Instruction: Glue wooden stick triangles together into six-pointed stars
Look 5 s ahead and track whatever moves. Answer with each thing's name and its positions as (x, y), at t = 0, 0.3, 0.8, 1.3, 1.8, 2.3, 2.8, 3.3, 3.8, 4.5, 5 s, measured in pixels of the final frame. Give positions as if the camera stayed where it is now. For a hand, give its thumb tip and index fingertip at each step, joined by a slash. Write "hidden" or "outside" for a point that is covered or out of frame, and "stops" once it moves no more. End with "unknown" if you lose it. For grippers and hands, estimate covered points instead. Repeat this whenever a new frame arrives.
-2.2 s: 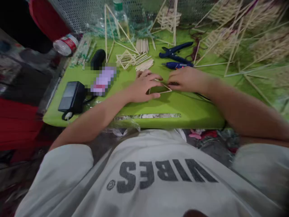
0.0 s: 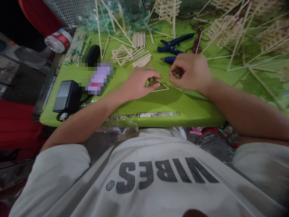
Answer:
left hand: (158, 83)/(161, 80) (152, 76)/(154, 79) (170, 76)/(169, 77) (166, 75)/(169, 78) (162, 67)/(163, 74) (166, 71)/(166, 74) (172, 73)/(170, 70) (142, 94)/(146, 90) (149, 91)/(146, 90) (143, 89)/(145, 90) (142, 90)/(145, 90)
right hand: (169, 72)/(164, 75) (171, 72)/(167, 76) (174, 71)/(168, 70) (175, 69)/(166, 69) (179, 56)/(187, 65) (165, 73)/(169, 74) (164, 74)/(173, 76) (160, 88)/(160, 90) (158, 90)/(157, 93) stops

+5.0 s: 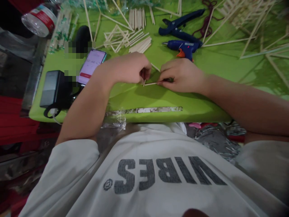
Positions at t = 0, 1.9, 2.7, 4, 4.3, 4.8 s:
left hand: (141, 82)/(144, 83) (147, 74)/(151, 72) (165, 81)/(167, 79) (166, 74)/(171, 71) (163, 71)/(171, 69) (163, 78)/(165, 77)
right hand: (159, 82)/(158, 87) (165, 80)/(160, 74) (175, 77)/(169, 81) (177, 73)/(180, 73) (175, 72)/(171, 73) (174, 76)/(167, 81)

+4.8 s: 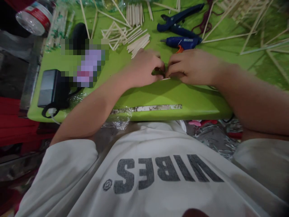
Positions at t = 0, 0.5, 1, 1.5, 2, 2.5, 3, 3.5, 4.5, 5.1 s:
small wooden stick triangle: (156, 74) (156, 74) (156, 74) (154, 74) (154, 74) (156, 73) (156, 71) (158, 68) (160, 63) (164, 58)
left hand: (162, 76)/(164, 75) (162, 78)/(164, 76) (162, 76)/(164, 77) (154, 69)/(148, 72) (151, 67)/(148, 71) (154, 64)/(149, 70) (156, 63)/(155, 60) (165, 62)/(164, 43) (162, 51)/(164, 45) (162, 43)/(162, 34)
right hand: (173, 74)/(166, 78) (180, 65)/(171, 66) (175, 70)/(171, 72) (169, 79)/(171, 79) (168, 80)/(171, 80) (166, 81)/(169, 79) (166, 80)/(169, 79) (167, 79)/(168, 77) (169, 76)/(176, 76) (174, 64)/(181, 66)

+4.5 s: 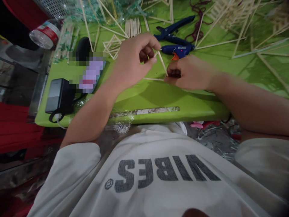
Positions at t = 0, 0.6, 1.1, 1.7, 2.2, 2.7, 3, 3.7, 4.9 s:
small wooden stick triangle: (157, 69) (160, 65) (173, 50) (179, 48) (179, 49) (180, 49) (181, 48) (194, 34) (189, 40)
left hand: (157, 59)/(158, 54) (157, 53)/(157, 45) (160, 45)/(154, 45) (165, 51)/(158, 42) (169, 52)/(158, 42) (171, 51)/(158, 55) (168, 47)/(157, 57) (143, 29)/(135, 44) (156, 52)/(162, 34)
right hand: (166, 80)/(172, 80) (170, 70)/(176, 71) (170, 51)/(183, 54) (191, 23)/(190, 45) (190, 26)/(189, 46) (190, 23)/(186, 45) (188, 24)/(189, 45) (214, 2)/(203, 30) (203, 10)/(198, 34)

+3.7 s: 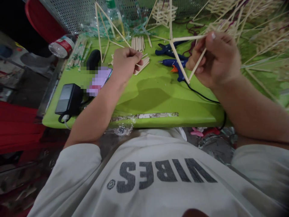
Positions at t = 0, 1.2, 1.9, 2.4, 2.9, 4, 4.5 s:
small wooden stick triangle: (190, 53) (185, 57) (180, 65) (190, 56) (185, 50) (183, 38) (190, 29)
left hand: (147, 47)/(140, 57) (158, 65)/(164, 51) (160, 62)/(154, 69) (140, 40)/(140, 58) (160, 63)/(164, 64) (170, 73)/(162, 78) (167, 73)/(159, 72)
right hand: (203, 33)/(197, 51) (195, 37)/(193, 53) (188, 44)/(185, 60) (204, 35)/(197, 54) (199, 32)/(195, 49) (195, 43)/(192, 51) (200, 42)/(195, 48)

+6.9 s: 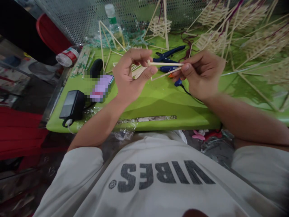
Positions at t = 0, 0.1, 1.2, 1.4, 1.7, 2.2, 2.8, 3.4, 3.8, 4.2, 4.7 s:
left hand: (155, 69)/(149, 54) (156, 67)/(149, 54) (147, 69)/(145, 56) (147, 67)/(143, 57) (144, 80)/(139, 53) (152, 74)/(143, 53) (140, 78)/(139, 57) (146, 66)/(150, 51) (145, 69)/(144, 54) (145, 65)/(142, 61) (136, 66)/(145, 54)
right hand: (182, 65)/(181, 66) (183, 65)/(181, 67) (180, 67)/(179, 69) (179, 68)/(178, 69) (179, 68)/(179, 69) (179, 67)/(178, 71) (179, 68)/(177, 71) (179, 67)/(178, 71) stops

